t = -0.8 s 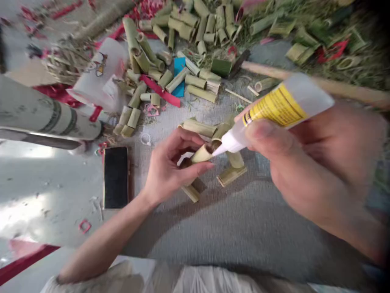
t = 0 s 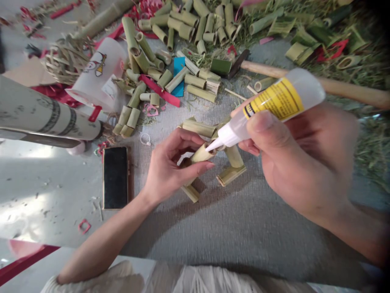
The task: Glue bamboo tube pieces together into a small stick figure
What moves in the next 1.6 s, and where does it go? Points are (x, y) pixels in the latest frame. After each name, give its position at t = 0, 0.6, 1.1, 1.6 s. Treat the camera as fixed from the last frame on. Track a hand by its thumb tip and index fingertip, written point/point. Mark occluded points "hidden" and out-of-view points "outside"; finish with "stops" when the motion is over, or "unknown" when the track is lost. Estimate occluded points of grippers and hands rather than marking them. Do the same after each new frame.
white glue bottle with yellow label: (270, 108) (267, 114) (277, 100) (268, 101)
left hand: (217, 170)/(201, 148) (217, 172)/(200, 147) (215, 162)/(198, 145) (199, 165)/(200, 150)
right hand: (241, 121)/(239, 123) (235, 130)/(241, 138) (241, 108)/(248, 127) (248, 106)/(250, 133)

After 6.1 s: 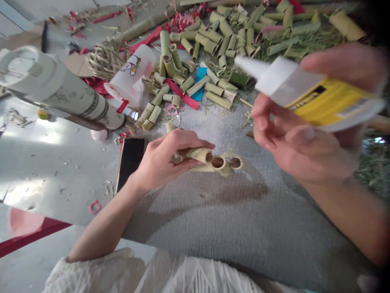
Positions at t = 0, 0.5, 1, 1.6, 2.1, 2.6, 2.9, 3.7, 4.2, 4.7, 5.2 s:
white glue bottle with yellow label: (314, 96) (231, 124) (227, 126) stops
bamboo tube stick figure: (211, 160) (210, 160) (210, 160) (210, 161) (213, 165) (214, 169) (215, 169) (216, 171) (215, 164) stops
left hand: (208, 162)/(213, 146) (205, 161)/(210, 147) (204, 163)/(204, 144) (200, 161)/(205, 147) (201, 165)/(208, 156) (202, 166)/(209, 162) (200, 166)/(210, 162) (204, 168)/(210, 166) (204, 166)/(209, 160) (196, 164)/(200, 164) (199, 162)/(203, 164)
right hand: (292, 125)/(287, 76) (221, 136)/(229, 112) (243, 185)/(241, 151) (220, 161)/(224, 166) (218, 165)/(222, 166) (217, 169)/(218, 167) (218, 170)/(217, 170) (219, 172)/(219, 170) (216, 169)/(219, 161) (222, 167)/(225, 167) (220, 167)/(221, 165)

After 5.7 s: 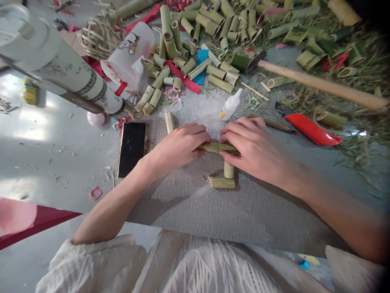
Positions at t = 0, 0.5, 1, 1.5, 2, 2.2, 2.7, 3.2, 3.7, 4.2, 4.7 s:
left hand: (202, 144)/(205, 146) (183, 151)/(169, 124) (189, 148)/(179, 122) (203, 146)/(204, 149) (202, 148)/(207, 149) (201, 148)/(207, 149) (201, 149)/(208, 150) (207, 151)/(207, 151) (206, 149)/(206, 149) (206, 150)/(205, 150) (205, 149)/(202, 150)

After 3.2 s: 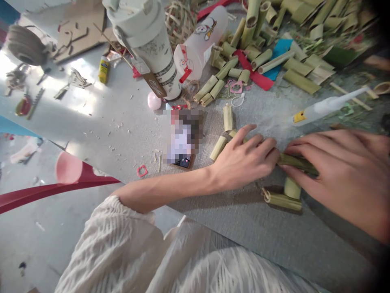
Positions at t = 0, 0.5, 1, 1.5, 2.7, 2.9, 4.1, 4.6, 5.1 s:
right hand: (287, 159)/(288, 155) (290, 161)/(289, 156) (287, 160)/(288, 156) (290, 161)/(285, 157) (291, 161)/(282, 157) (291, 162)/(283, 158) (294, 159)/(282, 157) (290, 158)/(285, 155) (301, 157)/(298, 150)

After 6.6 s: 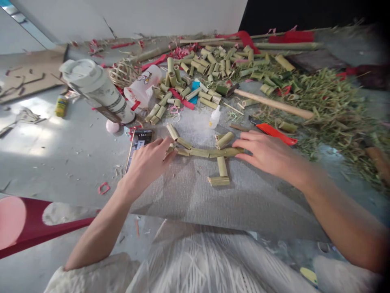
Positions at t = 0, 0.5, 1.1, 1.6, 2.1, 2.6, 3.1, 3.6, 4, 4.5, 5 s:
bamboo tube stick figure: (208, 153) (218, 165) (224, 167) (225, 168) (216, 167) (215, 167) (222, 169) (228, 161) (225, 161) (209, 163) (209, 163)
left hand: (174, 151)/(173, 145) (181, 161)/(186, 155) (197, 155)/(201, 151) (208, 144)/(205, 143) (194, 140)/(184, 150) (178, 148)/(177, 148) (194, 179)/(201, 176) (206, 159)/(213, 152) (206, 148)/(205, 148) (189, 152)/(190, 146) (186, 155)/(186, 145)
right hand: (235, 153)/(235, 151) (246, 146)/(241, 149) (242, 136)/(231, 145) (230, 143)/(230, 143) (214, 143)/(214, 144) (217, 146)/(215, 145) (222, 191)/(216, 191) (243, 159)/(236, 160) (233, 146)/(229, 145) (218, 148)/(215, 144) (226, 156)/(226, 141)

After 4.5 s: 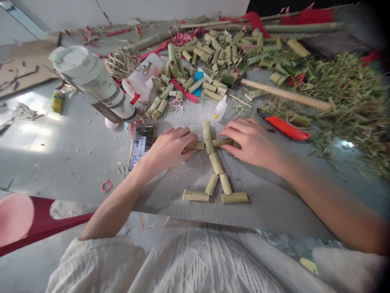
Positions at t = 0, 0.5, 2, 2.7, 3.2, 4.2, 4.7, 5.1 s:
left hand: (193, 148)/(194, 142) (190, 151)/(190, 140) (213, 148)/(214, 149) (217, 148)/(215, 149) (216, 148)/(214, 150) (214, 146)/(214, 149) (214, 148)/(216, 150) (211, 130)/(211, 130)
right hand: (224, 144)/(220, 139) (233, 152)/(233, 136) (218, 165)/(228, 170) (221, 164)/(233, 172) stops

